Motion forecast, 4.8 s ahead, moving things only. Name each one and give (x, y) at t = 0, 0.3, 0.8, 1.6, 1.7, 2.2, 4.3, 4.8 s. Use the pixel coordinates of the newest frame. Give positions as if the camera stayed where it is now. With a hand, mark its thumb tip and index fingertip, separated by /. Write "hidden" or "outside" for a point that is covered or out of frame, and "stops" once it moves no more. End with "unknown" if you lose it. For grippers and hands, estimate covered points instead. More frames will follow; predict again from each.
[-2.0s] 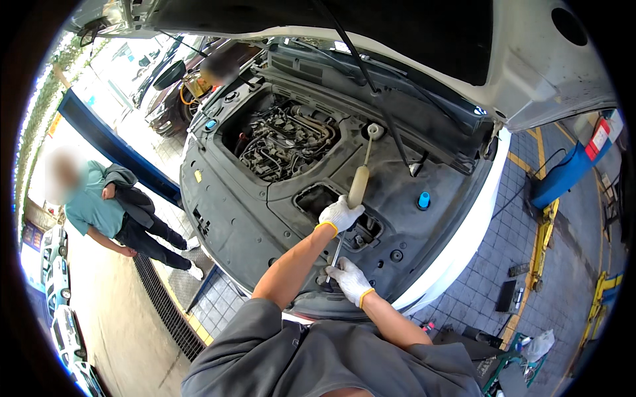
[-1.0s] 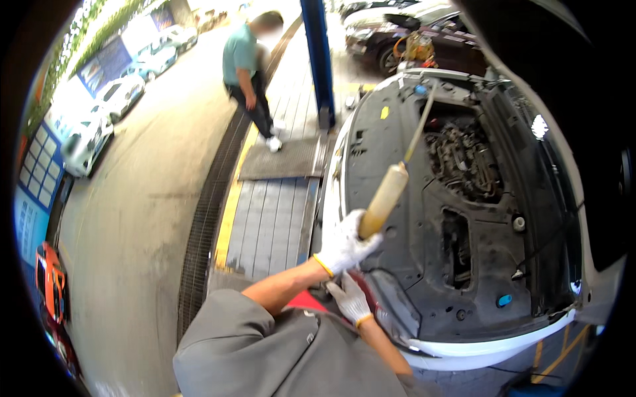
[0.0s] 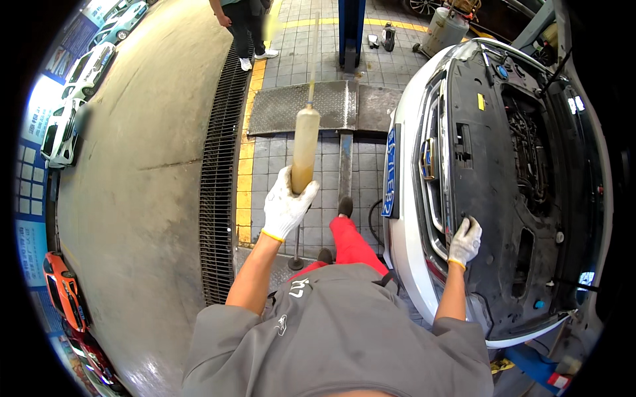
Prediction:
large translucent suction syringe with tube: (303, 157) (334, 81) (387, 13) outside outside outside outside outside
left hand: (316, 184)/(296, 168) (343, 106)/(327, 93) (389, 27)/(383, 24) outside outside outside outside outside
right hand: (469, 221)/(472, 219) (461, 236)/(464, 236) (470, 145)/(472, 148) (468, 117)/(471, 122) (469, 121)/(471, 127) (478, 18)/(495, 31) unknown

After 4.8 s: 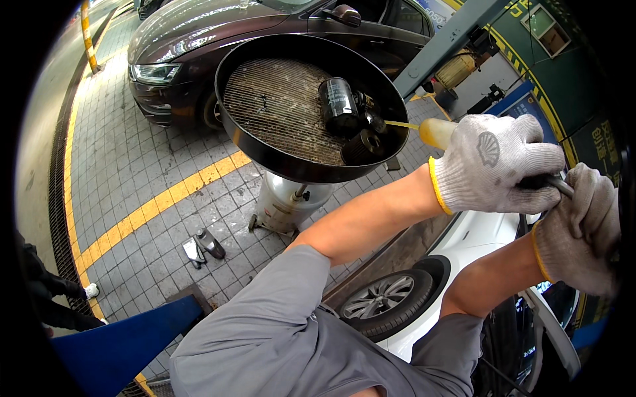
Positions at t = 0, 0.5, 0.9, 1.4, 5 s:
large translucent suction syringe with tube: (450, 138) (450, 137) (449, 134) (451, 136) (458, 70)
left hand: (545, 198)/(548, 167) (551, 209)/(552, 158) (549, 211)/(551, 151) (552, 215)/(553, 152) unknown

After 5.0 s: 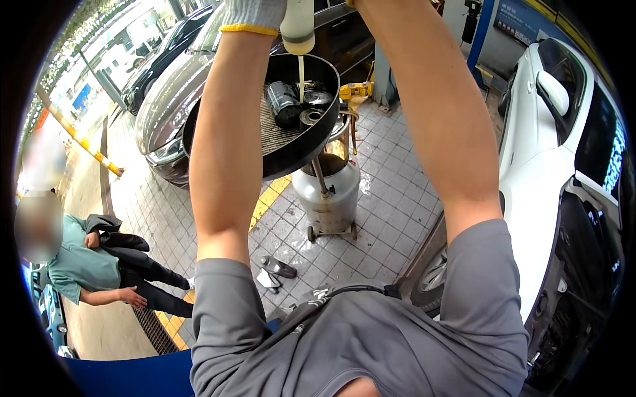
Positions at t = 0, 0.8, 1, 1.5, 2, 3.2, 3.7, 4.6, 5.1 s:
large translucent suction syringe with tube: (297, 15) outside (289, 8) (299, 5) (266, 5) (300, 46) (341, 62) (416, 103) (379, 131)

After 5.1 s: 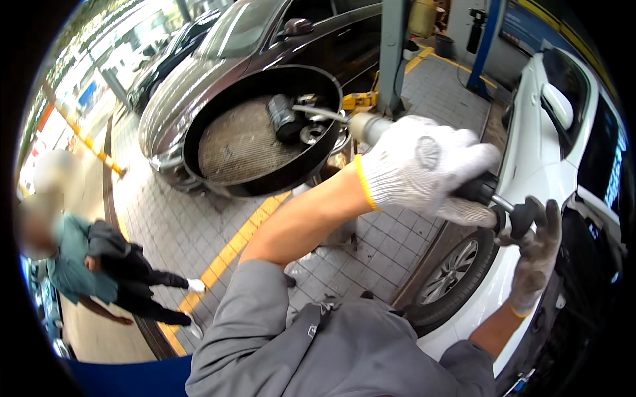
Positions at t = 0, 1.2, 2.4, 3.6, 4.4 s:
large translucent suction syringe with tube: (393, 137) (414, 111) (441, 131) (392, 191) (402, 282)
left hand: (481, 208)/(477, 151) (518, 190)/(497, 135) (470, 194)/(491, 148) (411, 246)/(422, 223) (370, 282)/(372, 283)
right hand: (547, 261)/(551, 187) (551, 212)/(559, 145) (506, 201)/(521, 167) (384, 240)/(403, 231) (372, 299)/(395, 305)

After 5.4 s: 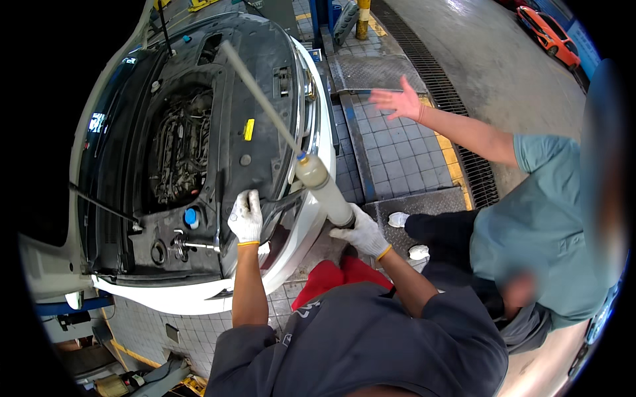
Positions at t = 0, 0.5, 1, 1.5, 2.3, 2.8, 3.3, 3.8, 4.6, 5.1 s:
large translucent suction syringe with tube: (328, 194) (372, 132) (403, 87) (399, 39) outside outside (261, 2) (220, 16) (189, 51) (183, 52)
left hand: (254, 196)/(250, 196) (256, 198)/(256, 198) (272, 94)/(269, 98) (263, 80)/(259, 89) (265, 71)/(262, 76) outside outside/(257, 2) (226, 8)/(217, 20) (226, 47)/(221, 57) (226, 45)/(221, 54)
right hand: (331, 234)/(337, 210) (361, 172)/(366, 159) (388, 116)/(391, 111) (387, 62)/(388, 59) (338, 14)/(337, 14) (308, 4)/(303, 4) (286, 7)/(275, 13) (246, 7)/(242, 18) (207, 38)/(207, 42) (197, 40)/(198, 40)

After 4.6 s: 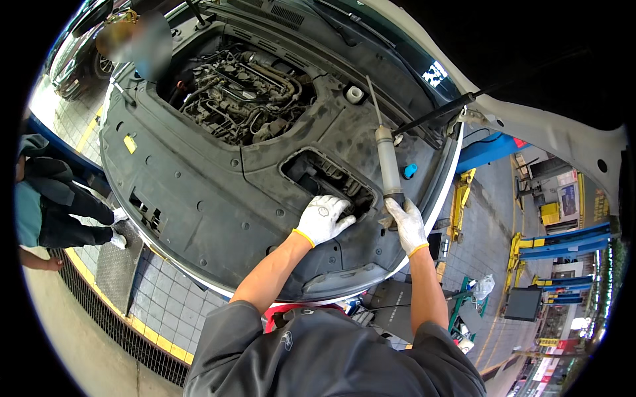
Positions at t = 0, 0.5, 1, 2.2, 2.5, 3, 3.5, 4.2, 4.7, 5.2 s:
large translucent suction syringe with tube: (389, 166) (389, 154) (385, 96) hidden hidden (375, 99) (389, 102) (384, 94) (378, 93) (389, 103)
left hand: (352, 220)/(345, 206) (354, 222)/(347, 208) (353, 222)/(346, 208) (349, 82)/(359, 90) (353, 75)/(361, 84) (388, 83)/(399, 89) (402, 81)/(414, 85) (393, 74)/(416, 74) (400, 82)/(421, 87) (406, 96)/(414, 101)
right hand: (391, 201)/(389, 201) (393, 183)/(400, 189) (388, 101)/(400, 99) (336, 98)/(355, 94) (351, 99)/(361, 98) (377, 104)/(384, 104) (402, 102)/(408, 101) (403, 87)/(407, 88) (399, 106)/(404, 103) (412, 117)/(415, 118)

